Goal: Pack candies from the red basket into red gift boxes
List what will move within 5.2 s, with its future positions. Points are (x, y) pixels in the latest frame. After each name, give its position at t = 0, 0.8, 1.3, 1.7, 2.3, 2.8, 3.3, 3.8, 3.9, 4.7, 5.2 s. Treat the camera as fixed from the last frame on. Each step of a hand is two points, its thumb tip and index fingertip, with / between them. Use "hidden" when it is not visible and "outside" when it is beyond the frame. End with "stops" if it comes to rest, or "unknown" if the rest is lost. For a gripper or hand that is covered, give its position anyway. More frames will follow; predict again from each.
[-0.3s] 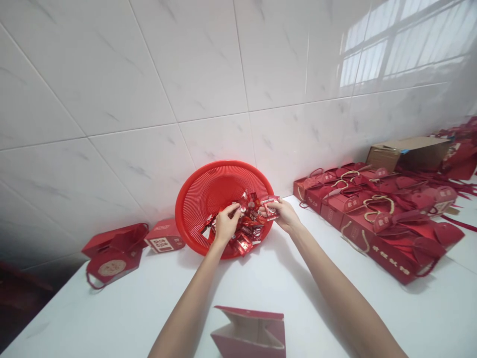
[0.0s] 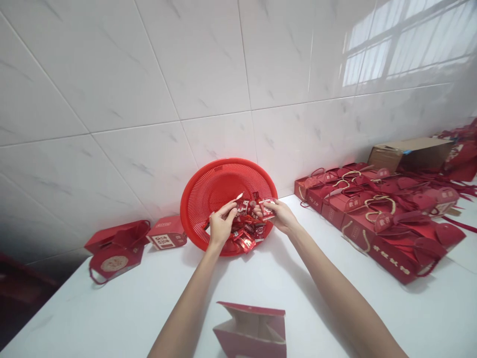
red gift box with window: (253, 332) (253, 332) (253, 332) (253, 332) (253, 332) (253, 332) (256, 298) (253, 265) stops
bunch of red and gold wrapped candies: (266, 210) (266, 210) (275, 201) (273, 202) (256, 212) (263, 228) (272, 228) (251, 236) (249, 237) (252, 226) (241, 238)
left hand: (235, 208)/(238, 203) (233, 225)/(237, 219) (249, 215)/(253, 219) (246, 212)/(250, 213) (238, 207)/(237, 199) (228, 260)/(231, 256) (238, 277)/(241, 268) (242, 262)/(247, 237) (242, 261)/(246, 237) stops
right hand: (260, 204)/(262, 203) (260, 206)/(265, 203) (270, 200)/(277, 198) (270, 200)/(276, 198) (253, 213)/(254, 200) (254, 236)/(257, 217) (264, 240)/(266, 221) (250, 250)/(246, 234) (251, 250)/(251, 241) (239, 230)/(255, 225) (225, 231)/(244, 228)

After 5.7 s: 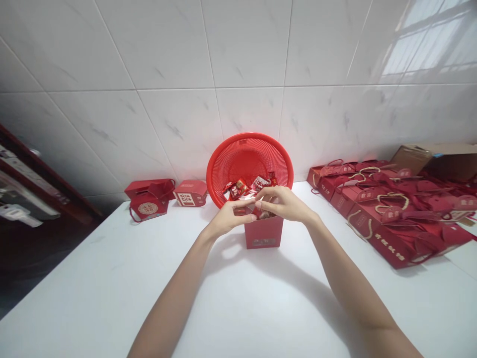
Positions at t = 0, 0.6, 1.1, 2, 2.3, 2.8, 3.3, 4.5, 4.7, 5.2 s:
red gift box with window: (263, 227) (263, 224) (262, 225) (263, 228) (271, 226) outside outside hidden hidden hidden
small red box with white interior: (191, 193) (191, 193) (191, 193) (191, 193) (191, 193) (191, 193) (191, 193) (191, 193) (190, 194) (185, 201)
left hand: (258, 219)/(260, 200) (258, 209)/(258, 201) (255, 212)/(248, 191) (254, 212)/(252, 208) (254, 223)/(248, 212) (264, 234)/(267, 239) (265, 235)/(268, 238) (191, 184)/(187, 176) (205, 196)/(198, 186) (160, 190)/(164, 191)
right hand: (255, 204)/(258, 207) (270, 192)/(272, 185) (271, 212)/(271, 199) (275, 210)/(270, 213) (287, 216)/(281, 216) outside outside (311, 248)/(308, 243) (312, 247)/(308, 243) (310, 249)/(306, 246)

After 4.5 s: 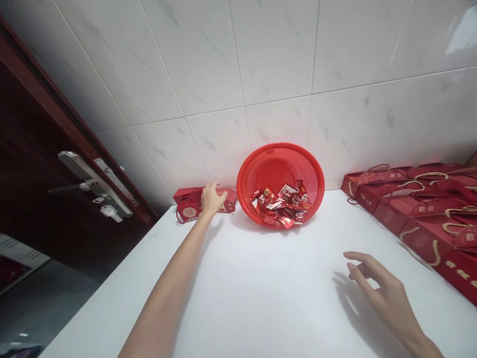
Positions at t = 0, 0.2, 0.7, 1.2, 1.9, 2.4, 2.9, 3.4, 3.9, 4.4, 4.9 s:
small red box with white interior: (227, 201) (223, 199) (219, 206) (285, 259) (290, 258) (290, 257) (300, 260) (300, 253) stops
left hand: (224, 190)/(220, 184) (235, 202)/(229, 192) (200, 196)/(202, 196) (273, 229)/(277, 233) (273, 244)/(271, 230) (276, 268)/(271, 228) (286, 272)/(277, 234) (276, 221)/(278, 218) (296, 180)/(301, 179) (290, 193)/(294, 187) (293, 189)/(296, 188)
right hand: (348, 265)/(344, 259) (349, 264)/(345, 259) (347, 266)/(342, 262) (301, 265)/(287, 252) (312, 270)/(301, 241) (311, 271)/(303, 231) (321, 261)/(309, 233) (336, 199)/(331, 200) (330, 196)/(332, 200) (321, 200)/(321, 204) (323, 199)/(323, 204)

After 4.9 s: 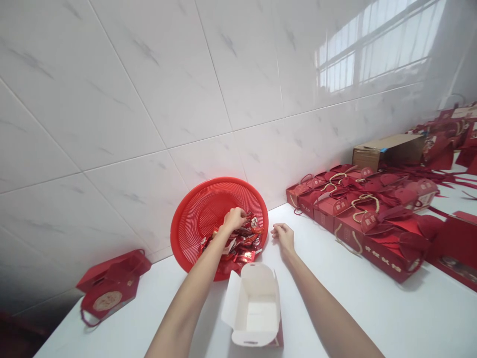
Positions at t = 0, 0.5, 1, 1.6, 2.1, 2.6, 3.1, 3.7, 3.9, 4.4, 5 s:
bunch of red and white candy packets: hidden (270, 218) (249, 218) (249, 221) (272, 212) (272, 212) (258, 223) (251, 218) (261, 209) (274, 203) (275, 201)
dark red wrapped candy: hidden hidden hidden hidden hidden hidden (271, 268) (271, 268) (271, 268) (276, 274) (249, 235)
left hand: (245, 221)/(248, 219) (242, 213)/(241, 211) (239, 220)/(237, 221) (240, 219)/(236, 220) (247, 238)/(252, 232) (247, 235)/(250, 234) (230, 219)/(231, 214) (250, 230)/(251, 217) (252, 232)/(255, 223) (275, 285)/(282, 264) (246, 245)/(252, 229)
right hand: (273, 224)/(275, 228) (268, 209)/(269, 213) (248, 214)/(252, 212) (246, 214)/(252, 216) (269, 198)/(275, 206) (270, 199)/(274, 203) (256, 213)/(260, 212) (247, 218)/(254, 213) (261, 207)/(269, 205) (274, 200)/(282, 199) (275, 199)/(283, 198)

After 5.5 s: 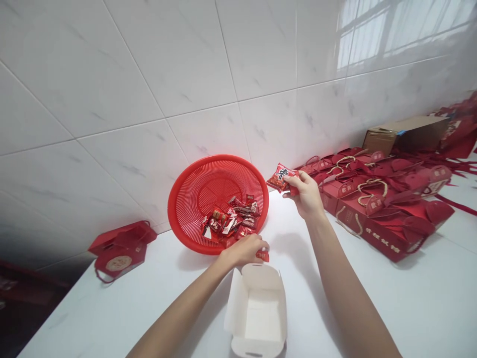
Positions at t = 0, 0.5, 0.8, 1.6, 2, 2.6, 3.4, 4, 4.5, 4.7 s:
bunch of red and white candy packets: (282, 179) (283, 179) (282, 180) (277, 182) (274, 182) (271, 184) (270, 187) (268, 188) stops
left hand: (261, 262)/(265, 258) (230, 211)/(238, 199) (259, 260)/(259, 254) (247, 203)/(249, 203) (243, 213)/(242, 211) (243, 197)/(244, 199) (226, 192)/(228, 193) (204, 210)/(209, 208) (218, 225)/(214, 216) (211, 223)/(210, 212)
right hand: (284, 176)/(290, 176) (283, 175)/(291, 176) (283, 177)/(289, 176) (277, 179)/(284, 179) (273, 180)/(280, 180) (271, 182)/(278, 181) (268, 185)/(275, 184) (266, 185)/(273, 185) stops

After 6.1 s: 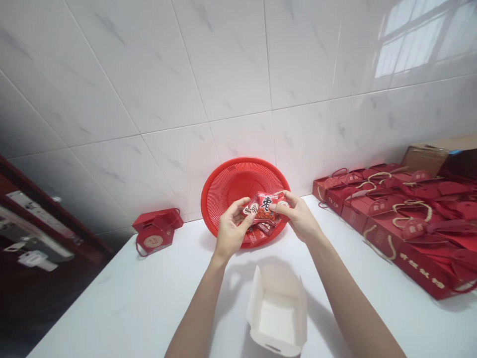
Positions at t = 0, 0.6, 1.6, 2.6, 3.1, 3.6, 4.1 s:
red candy with white label: (250, 209) (250, 209) (250, 212) (249, 207) (221, 213) stops
left hand: (258, 213)/(251, 200) (254, 213)/(253, 201) (258, 219)/(253, 202) (262, 214)/(251, 201) (229, 214)/(226, 205) (239, 224)/(239, 210) (239, 222)/(241, 216)

